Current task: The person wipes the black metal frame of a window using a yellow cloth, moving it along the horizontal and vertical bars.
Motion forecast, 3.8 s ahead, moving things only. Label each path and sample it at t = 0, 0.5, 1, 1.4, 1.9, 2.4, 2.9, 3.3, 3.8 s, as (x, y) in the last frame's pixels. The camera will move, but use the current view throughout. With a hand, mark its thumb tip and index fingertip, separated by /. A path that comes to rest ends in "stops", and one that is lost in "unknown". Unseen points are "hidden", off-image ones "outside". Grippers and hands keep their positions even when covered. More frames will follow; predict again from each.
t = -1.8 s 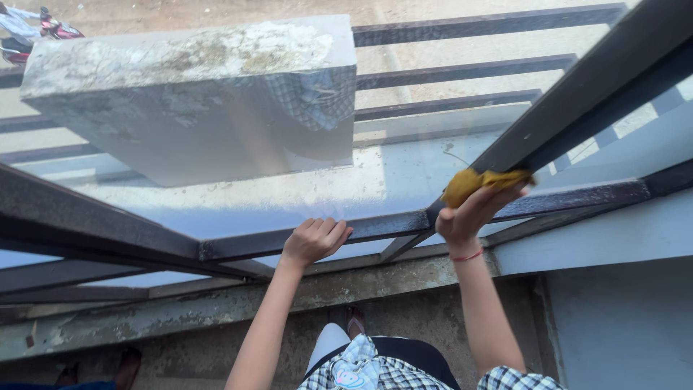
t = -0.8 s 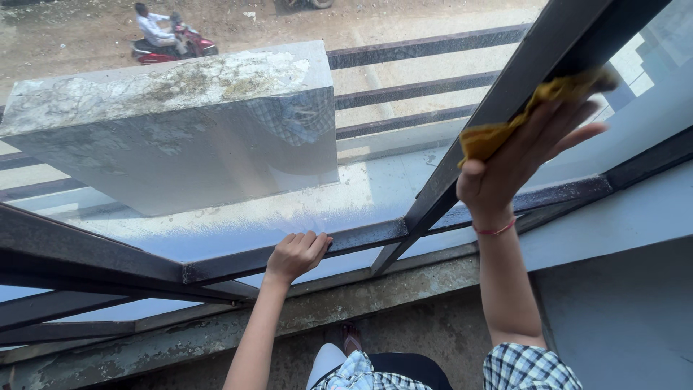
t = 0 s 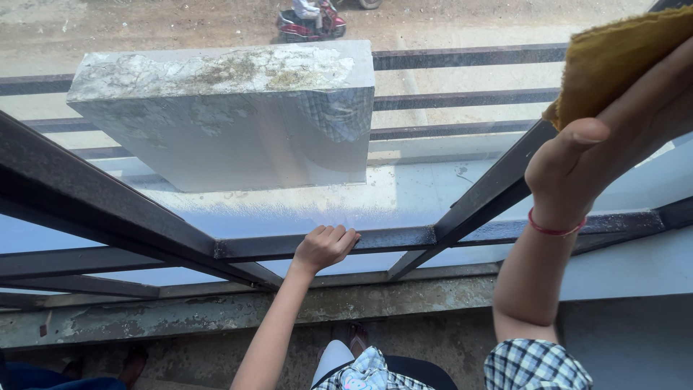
yellow cloth: (617, 67) (535, 177) (659, 117) (576, 158) (471, 230) (514, 154) outside (670, 4) (588, 101)
right hand: (574, 160)/(675, 72) (537, 227)/(591, 166) outside (616, 164)/(626, 103) (489, 222)/(495, 196) (466, 190)/(525, 157) (620, 25)/outside (650, 48)/outside (615, 109)/(653, 58)

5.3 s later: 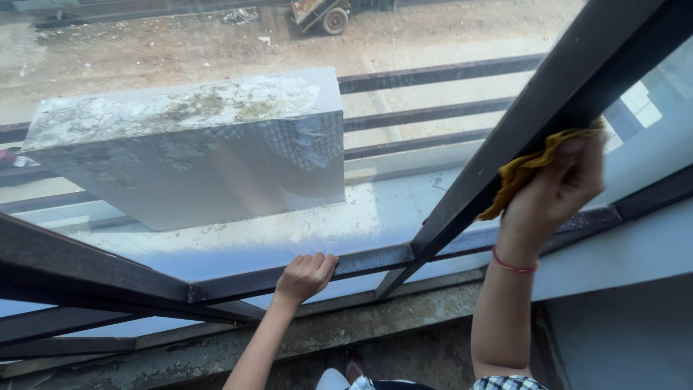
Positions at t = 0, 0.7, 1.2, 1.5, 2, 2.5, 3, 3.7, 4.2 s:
yellow cloth: (531, 165) (438, 252) (596, 140) (561, 152) (460, 240) (427, 267) (450, 242) (428, 261) (478, 216)
right hand: (575, 142)/(552, 127) (464, 235)/(463, 218) (652, 105)/(628, 88) (629, 134)/(613, 113) (482, 224)/(470, 213) (442, 256)/(442, 245) (478, 231)/(468, 220) (443, 249)/(441, 235) (511, 206)/(499, 187)

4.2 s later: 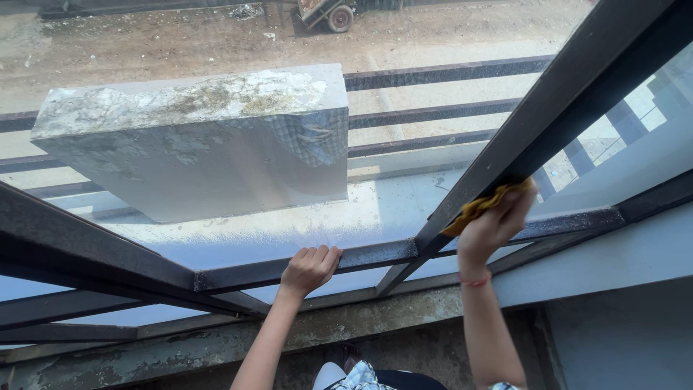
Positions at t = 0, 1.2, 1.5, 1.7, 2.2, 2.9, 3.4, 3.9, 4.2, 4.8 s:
yellow cloth: (482, 206) (463, 219) (431, 248) (431, 255) (433, 271) (382, 291) (350, 362) (361, 326) (377, 272) (415, 248)
left hand: (338, 250)/(325, 258) (338, 249)/(326, 257) (338, 249)/(326, 256) (338, 250)/(327, 255) (343, 254)/(344, 258) (342, 321)/(349, 315) (324, 361)/(345, 342) (361, 327)/(368, 323) (395, 281)/(401, 284) (423, 255)/(423, 248)
right hand: (515, 195)/(503, 178) (483, 204)/(482, 189) (451, 236)/(450, 222) (450, 245)/(444, 232) (461, 272)/(444, 251) (409, 287)/(382, 271) outside/(363, 354) (472, 341)/(466, 311) (545, 271)/(546, 245) (584, 185)/(580, 169)

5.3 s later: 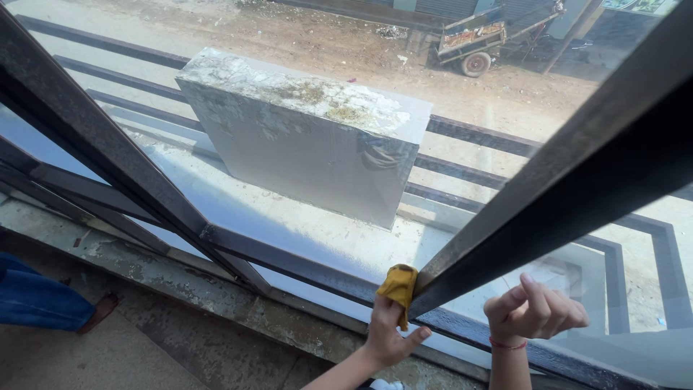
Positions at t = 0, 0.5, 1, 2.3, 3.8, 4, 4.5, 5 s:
yellow cloth: (397, 289) (415, 277) (405, 275) (396, 289) (582, 107) (570, 133) (451, 245) (405, 289)
left hand: (425, 326)/(412, 284) (440, 332)/(427, 274) (409, 307)/(405, 291) (415, 352)/(402, 284) (595, 330)/(543, 151) (593, 329)/(542, 161) (492, 350)/(468, 250) (434, 353)/(414, 284)
right hand: (523, 289)/(526, 278) (520, 286)/(520, 278) (519, 285)/(519, 274) (511, 280)/(511, 270) (482, 269)/(533, 266) (487, 268)/(546, 277) (494, 272)/(516, 258) (496, 272)/(519, 258)

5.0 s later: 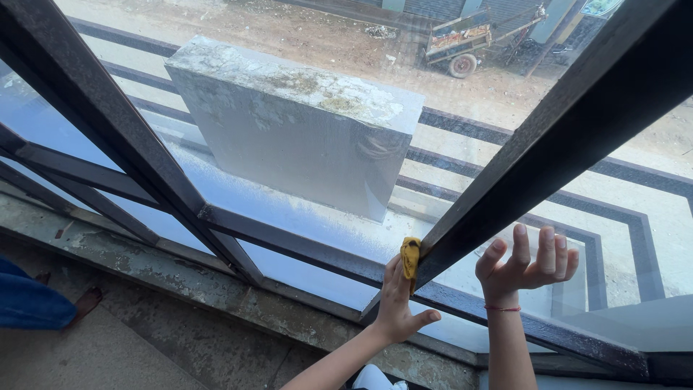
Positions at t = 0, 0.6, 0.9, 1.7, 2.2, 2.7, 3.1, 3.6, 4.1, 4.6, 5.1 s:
yellow cloth: (410, 259) (407, 268) (442, 236) (557, 107) (445, 225) (412, 264) (403, 274) (446, 230) (612, 57) (483, 189) (386, 293)
left hand: (440, 316)/(418, 255) (429, 328)/(414, 262) (464, 333)/(450, 237) (573, 263)/(531, 126) (480, 310)/(452, 227) (439, 317)/(416, 262) (426, 312)/(405, 268) (464, 318)/(455, 232) (613, 246)/(576, 90) (517, 260)/(493, 195) (382, 285)/(394, 269)
right hand: (498, 239)/(519, 225) (501, 239)/(522, 227) (499, 241)/(518, 227) (496, 240)/(537, 235) (503, 239)/(522, 227) (504, 241)/(523, 228) (505, 242)/(523, 228) (502, 242)/(521, 229) (494, 238)/(522, 228) (489, 243)/(516, 229) (463, 286)/(451, 272)

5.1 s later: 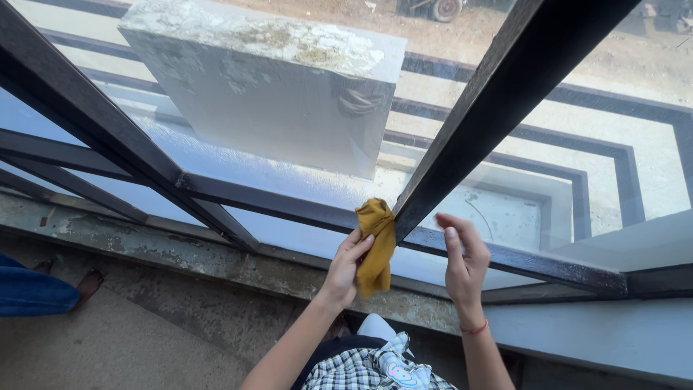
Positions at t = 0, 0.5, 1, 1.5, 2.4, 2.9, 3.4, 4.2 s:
yellow cloth: (376, 245) (406, 253) (418, 227) (410, 235) (415, 234) (441, 220) (423, 236) (447, 218)
left hand: (371, 237)/(382, 221) (359, 226)/(363, 211) (356, 199)/(329, 181) (366, 199)/(341, 177) (369, 198)/(347, 177) stops
right hand: (450, 229)/(439, 217) (437, 259)/(432, 246) (398, 234)/(408, 220) (377, 244)/(416, 217) (370, 248)/(415, 219) (381, 242)/(425, 211) (385, 246)/(418, 220) (373, 249)/(432, 210)

